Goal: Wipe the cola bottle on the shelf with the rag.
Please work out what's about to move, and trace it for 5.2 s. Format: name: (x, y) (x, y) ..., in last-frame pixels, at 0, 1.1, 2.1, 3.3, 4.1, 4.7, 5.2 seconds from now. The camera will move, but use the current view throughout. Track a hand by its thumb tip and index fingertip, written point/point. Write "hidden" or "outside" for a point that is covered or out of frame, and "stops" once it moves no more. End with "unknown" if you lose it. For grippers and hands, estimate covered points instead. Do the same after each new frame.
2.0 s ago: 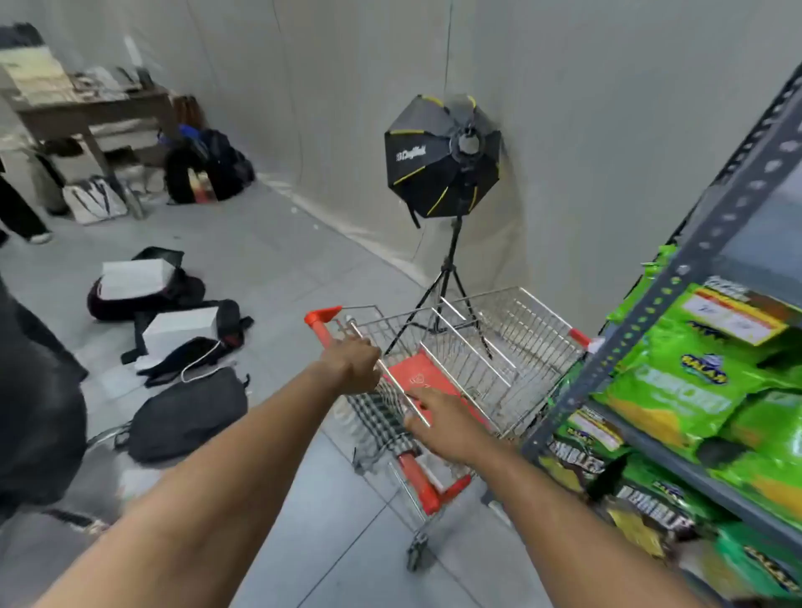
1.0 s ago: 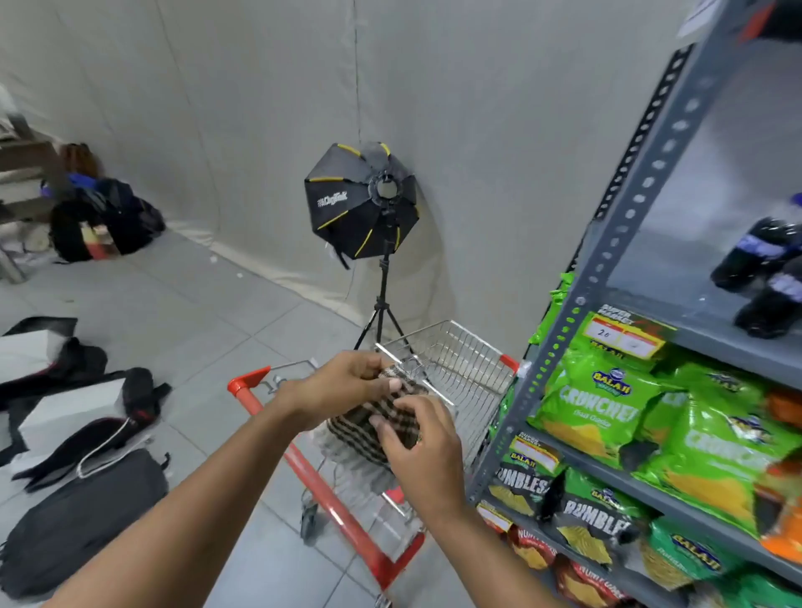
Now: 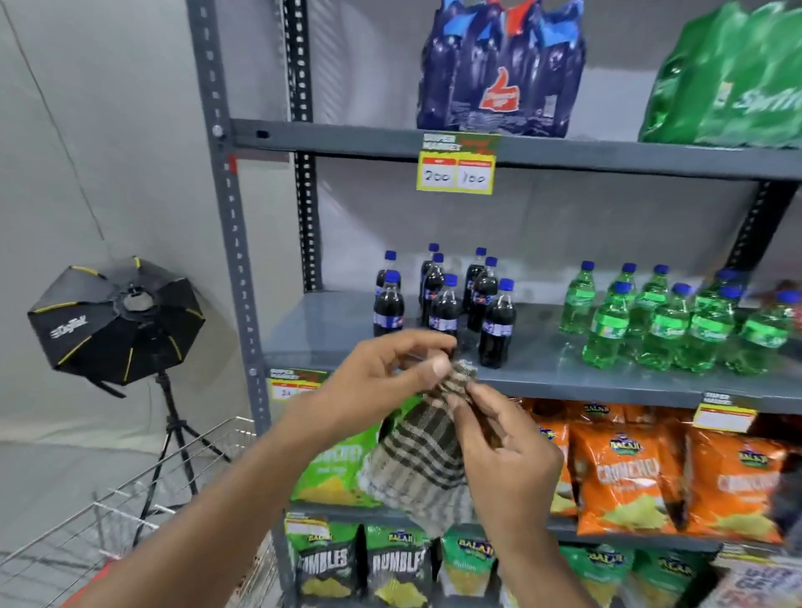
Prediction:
checkered rag: (424, 454) (385, 355) (366, 357) (366, 343) (387, 372) (514, 374) (516, 350)
left hand: (446, 363)/(458, 346) (400, 272)/(418, 265) (402, 270)/(422, 264) (403, 272)/(424, 265) (405, 271)/(422, 262) (510, 248)/(525, 234) (516, 280)/(530, 274)
right hand: (456, 409)/(469, 387) (395, 317)/(394, 303) (383, 316)/(382, 319) (392, 303)/(390, 302) (406, 347)/(404, 339) (535, 337)/(538, 327) (521, 310)/(518, 305)

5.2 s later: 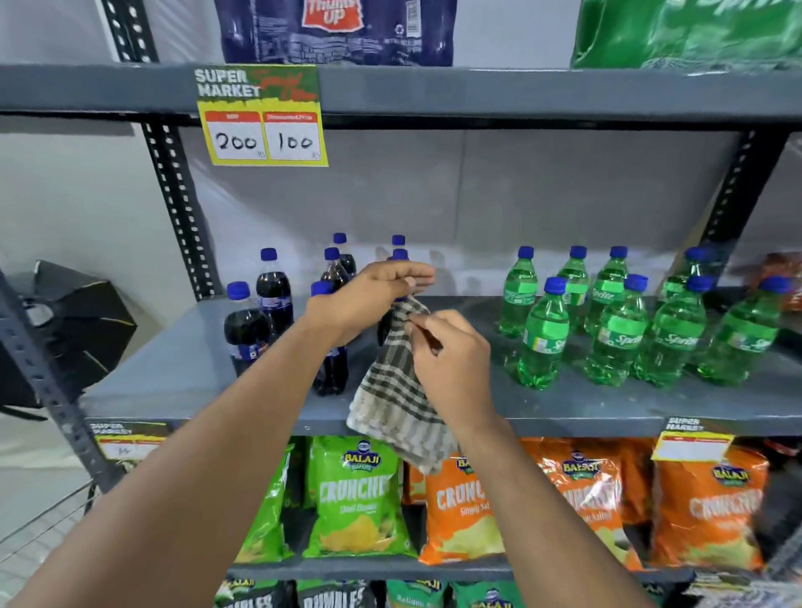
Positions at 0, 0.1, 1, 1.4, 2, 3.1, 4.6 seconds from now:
checkered rag: (397, 391) (390, 390) (384, 397) (394, 429) (387, 416) (326, 461) (313, 384)
left hand: (412, 285)/(434, 274) (414, 285)/(434, 276) (410, 287)/(439, 281) (409, 287)/(438, 280) (409, 286)/(438, 280) (324, 282)/(349, 272) (330, 286)/(362, 275)
right hand: (416, 327)/(412, 320) (407, 321)/(404, 311) (399, 333)/(394, 330) (408, 383)/(406, 372) (390, 368)/(386, 361) (348, 383)/(342, 373) (332, 343)/(318, 329)

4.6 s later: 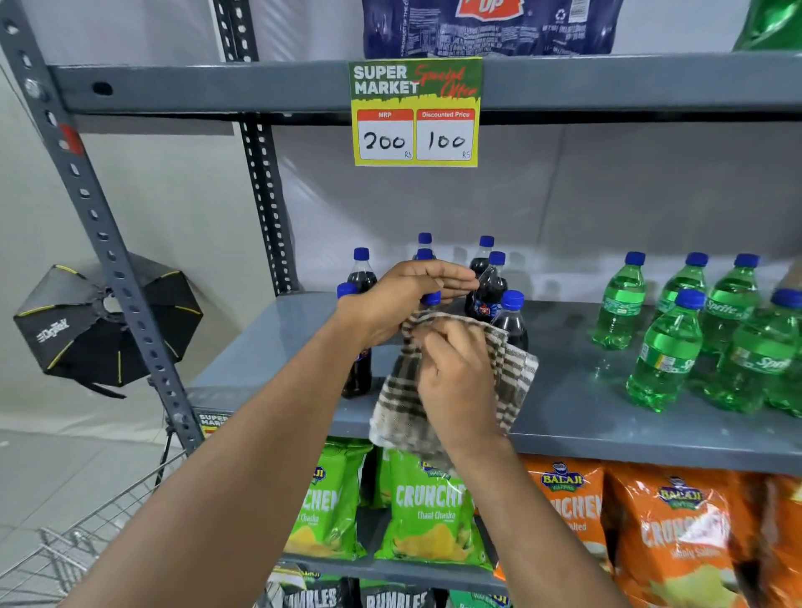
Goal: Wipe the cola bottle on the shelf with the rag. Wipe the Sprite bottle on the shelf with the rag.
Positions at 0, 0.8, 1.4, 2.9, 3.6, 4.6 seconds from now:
checkered rag: (420, 391) (414, 393) (430, 427) (746, 435) (678, 448) (672, 444)
left hand: (437, 290)/(471, 280) (437, 289)/(473, 280) (435, 289)/(470, 281) (701, 291)/(700, 287) (694, 291)/(712, 296) (691, 292)/(715, 300)
right hand: (438, 350)/(424, 335) (443, 336)/(438, 317) (433, 428)/(409, 390) (794, 367)/(791, 348) (684, 417)/(665, 398) (682, 400)/(666, 382)

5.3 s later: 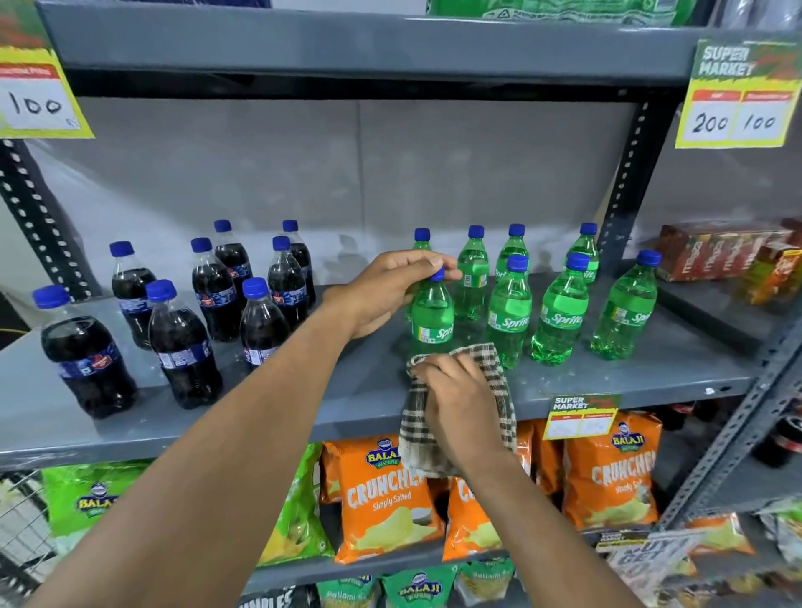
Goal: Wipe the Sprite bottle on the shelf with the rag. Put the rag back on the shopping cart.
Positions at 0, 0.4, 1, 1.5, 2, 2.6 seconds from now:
checkered rag: (435, 414) (440, 412) (393, 476) outside outside outside
left hand: (435, 266)/(452, 269) (434, 258)/(445, 252) (389, 427)/(376, 425) outside outside outside
right hand: (437, 391)/(415, 371) (465, 350)/(454, 342) (409, 372)/(414, 337) outside outside outside

